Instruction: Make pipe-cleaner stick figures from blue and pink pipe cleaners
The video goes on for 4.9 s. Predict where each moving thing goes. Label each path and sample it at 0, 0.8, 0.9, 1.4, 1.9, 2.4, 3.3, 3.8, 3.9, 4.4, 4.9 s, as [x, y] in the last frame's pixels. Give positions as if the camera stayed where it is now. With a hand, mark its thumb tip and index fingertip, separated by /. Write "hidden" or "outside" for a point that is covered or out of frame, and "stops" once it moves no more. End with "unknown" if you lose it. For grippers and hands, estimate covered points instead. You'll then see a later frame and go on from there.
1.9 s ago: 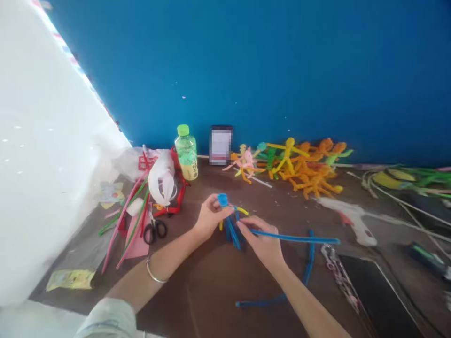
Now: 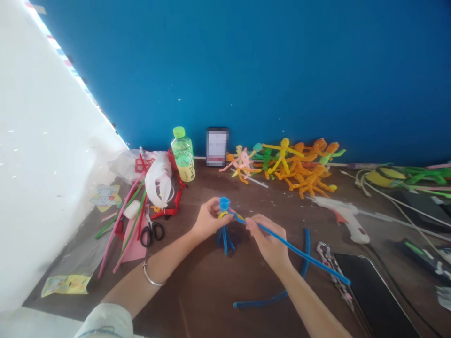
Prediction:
blue and yellow pipe-cleaner figure: [225, 222] [223, 220] [223, 220] [226, 223] [226, 228] [222, 222] [228, 226] [230, 230] [229, 229] [223, 224] [223, 222]
long blue pipe cleaner: [292, 248] [279, 233] [277, 241] [287, 259] [292, 237] [264, 260] [289, 230] [287, 221] [284, 218] [277, 229] [265, 254]
left hand: [235, 217]/[228, 205] [230, 211]/[223, 201] [230, 211]/[223, 200] [236, 217]/[227, 206] [237, 223]/[233, 210] [228, 209]/[224, 202] [237, 220]/[230, 210] [242, 230]/[234, 215] [242, 230]/[235, 214] [232, 215]/[225, 205] [233, 214]/[222, 206]
right hand: [248, 219]/[248, 232] [241, 217]/[237, 230] [237, 221]/[234, 231] [240, 224]/[238, 236] [252, 212]/[252, 230] [236, 223]/[234, 234] [249, 218]/[250, 239] [254, 211]/[253, 233] [254, 210]/[256, 230] [244, 217]/[242, 224] [233, 229]/[231, 229]

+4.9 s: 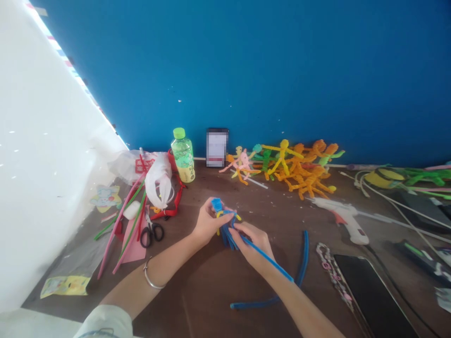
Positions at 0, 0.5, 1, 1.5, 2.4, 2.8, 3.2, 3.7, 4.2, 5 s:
long blue pipe cleaner: [264, 255] [285, 249] [274, 232] [264, 231] [278, 226] [267, 232] [275, 219] [283, 227] [282, 220] [275, 210]
left hand: [233, 215]/[222, 207] [238, 222]/[226, 209] [232, 216]/[224, 206] [235, 216]/[223, 207] [236, 221]/[227, 210] [231, 213]/[223, 206] [231, 213]/[222, 207] [233, 214]/[232, 208] [238, 226]/[238, 216] [238, 222]/[232, 215]
right hand: [232, 230]/[231, 230] [250, 219]/[249, 231] [243, 216]/[246, 234] [237, 220]/[237, 235] [251, 210]/[250, 229] [244, 217]/[238, 222] [247, 222]/[252, 217] [243, 220]/[241, 218] [246, 223]/[242, 228] [249, 217]/[249, 223]

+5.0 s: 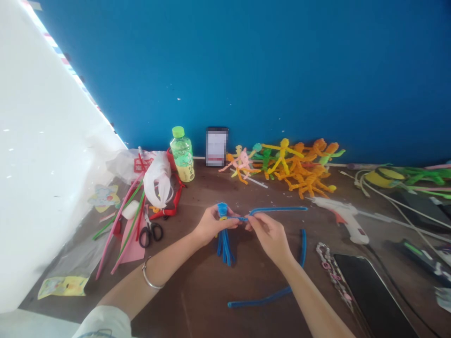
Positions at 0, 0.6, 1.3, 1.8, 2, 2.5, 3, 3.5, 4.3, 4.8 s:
long blue pipe cleaner: [275, 209] [268, 207] [239, 218] [248, 243] [241, 249] [272, 242] [267, 212] [266, 225] [265, 241] [273, 233]
left hand: [238, 222]/[231, 214] [239, 223]/[228, 217] [235, 218]/[223, 214] [232, 215]/[219, 213] [233, 216]/[221, 214] [234, 216]/[221, 214] [238, 225]/[225, 218] [237, 224]/[224, 219] [234, 217]/[218, 214] [237, 219]/[222, 217]
right hand: [249, 217]/[249, 223] [247, 216]/[248, 226] [241, 224]/[238, 219] [242, 223]/[239, 219] [240, 227]/[233, 222] [247, 224]/[240, 222] [248, 217]/[248, 216] [244, 218]/[249, 225] [242, 225]/[240, 228] [247, 223]/[244, 225]

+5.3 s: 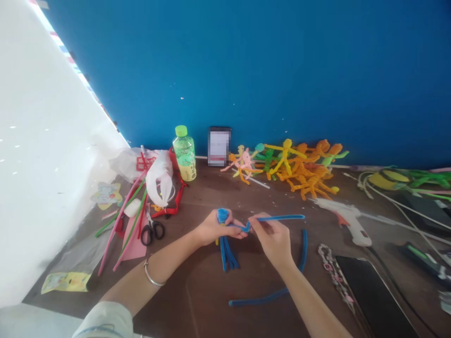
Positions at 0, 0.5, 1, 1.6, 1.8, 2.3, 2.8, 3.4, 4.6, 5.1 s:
blue and yellow pipe-cleaner figure: [223, 234] [222, 232] [221, 233] [221, 227] [221, 227] [227, 228] [225, 223] [238, 227] [241, 217] [230, 218]
long blue pipe cleaner: [275, 218] [277, 222] [273, 248] [273, 232] [271, 229] [276, 227] [278, 226] [290, 223] [304, 232] [287, 226]
left hand: [242, 230]/[227, 224] [240, 225]/[226, 219] [238, 225]/[226, 219] [239, 223]/[223, 216] [239, 221]/[222, 215] [238, 226]/[235, 210] [229, 208]/[235, 202] [238, 225]/[241, 213] [234, 213]/[245, 215] [235, 216]/[236, 209]
right hand: [251, 218]/[251, 223] [252, 219]/[249, 220] [249, 229]/[244, 226] [245, 222]/[244, 228] [245, 220]/[244, 227] [250, 216]/[253, 226] [253, 216]/[254, 219] [263, 212]/[263, 214] [275, 210]/[271, 214] [258, 213]/[257, 218]

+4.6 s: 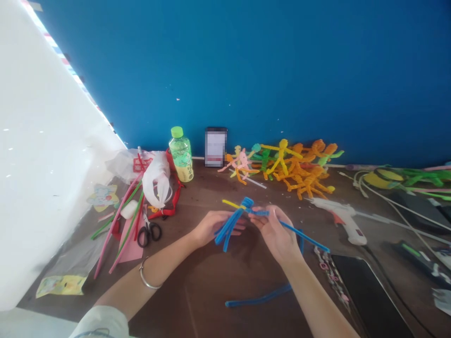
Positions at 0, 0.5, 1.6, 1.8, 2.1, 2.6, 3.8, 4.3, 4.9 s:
blue and yellow pipe-cleaner figure: [236, 218] [226, 219] [215, 217] [218, 220] [220, 223] [220, 226] [222, 225] [218, 224] [217, 219]
long blue pipe cleaner: [297, 232] [282, 226] [253, 243] [254, 242] [263, 221] [259, 220] [256, 218] [252, 224] [242, 229]
left hand: [229, 213]/[240, 216] [231, 216]/[232, 209] [230, 214]/[224, 212] [233, 220]/[228, 217] [237, 227]/[232, 223] [234, 228]/[230, 221] [239, 236]/[233, 227] [232, 225]/[229, 219] [231, 216]/[228, 214]
right hand: [270, 210]/[266, 214] [254, 213]/[253, 218] [241, 232]/[233, 226] [245, 233]/[234, 228] [242, 225]/[243, 226] [245, 223]/[249, 223] [242, 225]/[247, 223] [239, 221]/[243, 224] [238, 229]/[232, 229]

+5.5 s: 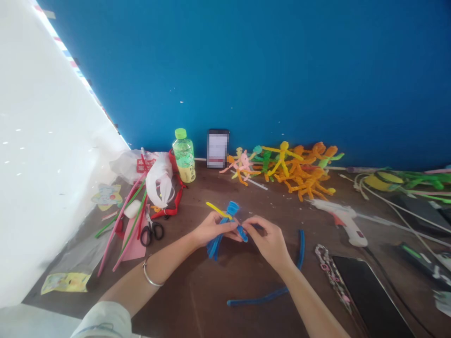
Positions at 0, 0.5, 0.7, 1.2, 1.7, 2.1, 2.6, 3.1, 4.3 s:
long blue pipe cleaner: [242, 233] [237, 227] [237, 224] [235, 225] [242, 232] [236, 226] [245, 230] [240, 223] [238, 222]
left hand: [238, 224]/[240, 225] [233, 219]/[231, 216] [234, 215]/[231, 213] [237, 219]/[235, 217] [237, 221]/[236, 221] [230, 212]/[230, 216] [234, 218]/[235, 222] [231, 213]/[226, 214] [234, 218]/[227, 215]
right hand: [244, 223]/[243, 227] [236, 223]/[232, 232] [229, 228]/[230, 239] [239, 230]/[235, 229] [245, 220]/[246, 220] [243, 220]/[241, 220] [241, 221]/[239, 222] [234, 225]/[232, 236] [239, 230]/[237, 236]

